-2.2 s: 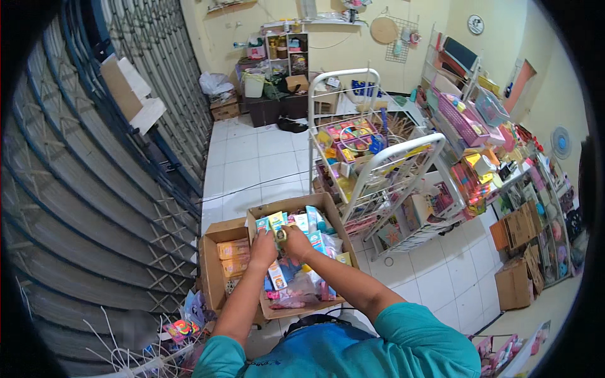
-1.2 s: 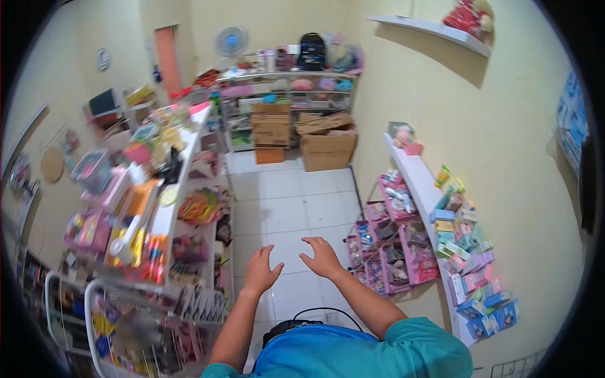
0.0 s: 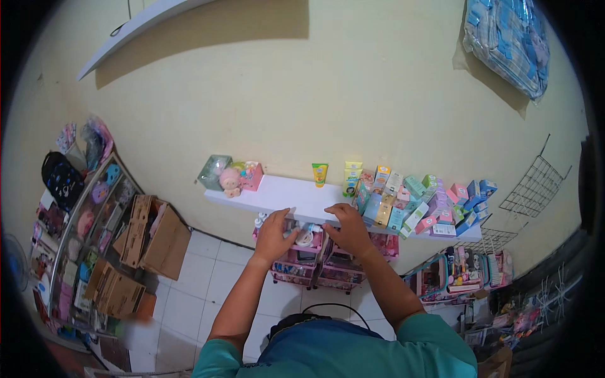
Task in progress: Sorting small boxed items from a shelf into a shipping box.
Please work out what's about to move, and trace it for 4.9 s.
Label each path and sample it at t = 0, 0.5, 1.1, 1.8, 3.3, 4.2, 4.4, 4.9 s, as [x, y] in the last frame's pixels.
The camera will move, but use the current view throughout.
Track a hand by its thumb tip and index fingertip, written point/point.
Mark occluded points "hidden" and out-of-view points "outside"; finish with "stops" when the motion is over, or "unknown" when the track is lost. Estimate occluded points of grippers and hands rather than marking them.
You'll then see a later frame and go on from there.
green and yellow tube: [320, 174] [320, 173] [320, 192] [307, 190] [366, 250] [472, 355] [485, 361] outside
pale yellow tube: [351, 181] [347, 180] [329, 176] [309, 176] [378, 231] [480, 350] [491, 359] outside
yellow cartoon tube with green cap: [354, 167] hidden hidden [351, 177] [389, 271] outside outside outside
left hand: [296, 230]/[287, 209] [319, 184]/[313, 168] [321, 193]/[324, 183] [307, 195]/[310, 189] [367, 250]/[369, 248] [473, 355]/[470, 358] [485, 362]/[482, 365] outside
right hand: [327, 225]/[329, 211] [353, 174]/[349, 166] [336, 170]/[334, 167] [360, 172]/[359, 168] [401, 270]/[403, 275] outside outside outside

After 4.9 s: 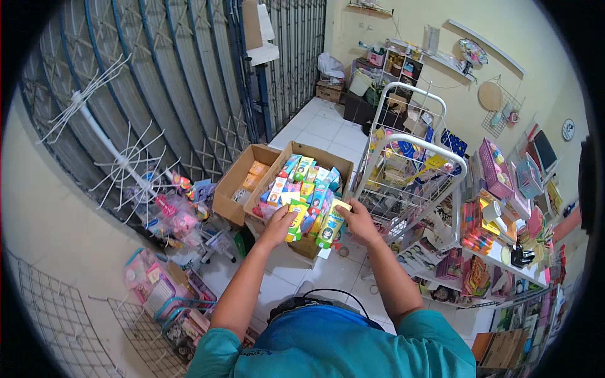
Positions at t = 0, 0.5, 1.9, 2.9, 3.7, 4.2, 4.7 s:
green and yellow tube: [296, 220] [305, 199] [306, 198] [306, 187] hidden hidden hidden
yellow cartoon tube with green cap: [332, 223] [327, 196] [329, 176] [329, 169] hidden hidden hidden
left hand: [294, 211]/[298, 211] [305, 196]/[306, 201] [314, 189]/[319, 176] [368, 238]/[379, 233] [440, 356]/[453, 353] outside unknown
right hand: [336, 207]/[338, 209] [329, 180]/[333, 181] [326, 195]/[334, 186] [378, 244]/[389, 240] outside outside unknown

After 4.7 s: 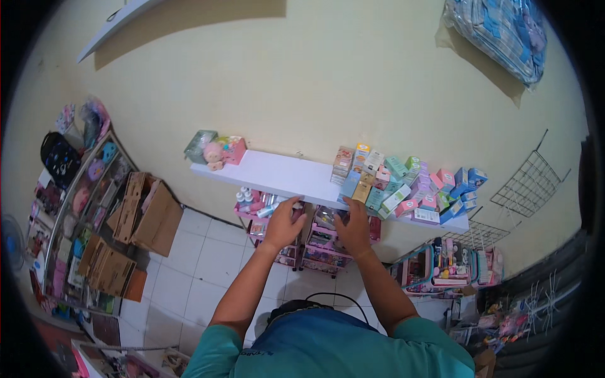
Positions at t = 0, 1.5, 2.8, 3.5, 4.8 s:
pink and tan patterned box: [343, 159] [310, 174] [311, 184] [310, 188] [461, 359]
light blue box: [351, 184] [351, 184] [347, 185] [341, 196] outside
left hand: [305, 217]/[297, 198] [305, 178]/[299, 160] [309, 179]/[313, 183] [309, 182]/[313, 185] [465, 357]/[461, 359]
right hand: [338, 217]/[347, 200] [316, 178]/[324, 175] [337, 206]/[349, 195] [341, 205]/[342, 211] outside

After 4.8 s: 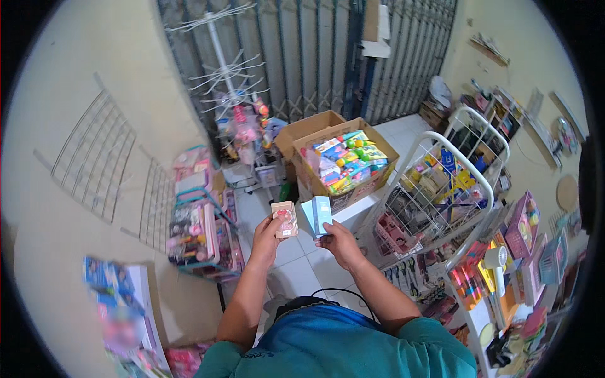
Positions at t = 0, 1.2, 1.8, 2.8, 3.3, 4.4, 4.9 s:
pink and tan patterned box: [285, 219] [344, 156] [329, 172] [336, 170] hidden hidden hidden
light blue box: [320, 215] [358, 171] [336, 174] [353, 170] [353, 170] hidden hidden
left hand: [282, 216]/[286, 213] [347, 152]/[348, 153] [331, 171]/[328, 170] [346, 160]/[343, 156] [372, 270]/[388, 266] outside outside
right hand: [327, 224]/[319, 224] [352, 174]/[355, 176] [332, 179]/[344, 184] [349, 180]/[360, 181] [375, 280]/[391, 295] outside outside

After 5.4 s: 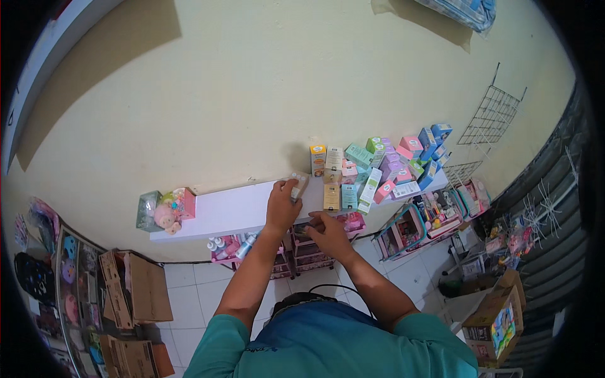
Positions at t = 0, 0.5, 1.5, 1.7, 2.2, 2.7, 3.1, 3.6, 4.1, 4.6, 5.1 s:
beige box with white end: [298, 184] [293, 208] [281, 212] [277, 210] [274, 207] [330, 223] [419, 251] [482, 288] [499, 320] [486, 357] [477, 367]
pair of yellow and teal boxes: [340, 196] [340, 196] [320, 199] [311, 200] [311, 199] [361, 228] [446, 264] [492, 307] [498, 329] [498, 333] [501, 336]
left hand: [300, 201]/[295, 182] [301, 226]/[290, 204] [283, 207]/[280, 204] [278, 206]/[275, 202] [276, 204]/[273, 200] [332, 218]/[331, 211] [422, 249]/[420, 242] [484, 288]/[480, 282] [499, 323]/[499, 320] [486, 360]/[488, 353] [476, 372]/[475, 366]
right hand: [307, 228]/[311, 216] [296, 210]/[304, 210] [316, 221]/[324, 203] [304, 216]/[319, 193] [304, 216]/[319, 188] [352, 240]/[373, 218] [437, 271]/[448, 260] [483, 310]/[487, 309] [490, 329]/[487, 338] [490, 330]/[485, 345] [495, 330]/[486, 348]

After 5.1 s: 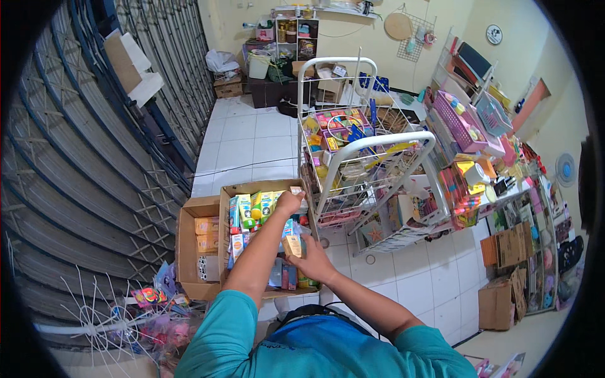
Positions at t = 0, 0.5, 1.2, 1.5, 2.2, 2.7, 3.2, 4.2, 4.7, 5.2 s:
pair of yellow and teal boxes: [295, 247] [288, 235] [298, 240] hidden hidden hidden hidden hidden hidden hidden
left hand: [304, 193]/[293, 197] [281, 206]/[276, 202] [386, 265]/[384, 259] [429, 294]/[429, 284] [469, 349]/[470, 346] outside unknown
right hand: [289, 257]/[302, 234] [279, 246]/[298, 224] [379, 274]/[388, 265] [426, 308]/[437, 305] [453, 364]/[454, 372] outside outside outside outside outside

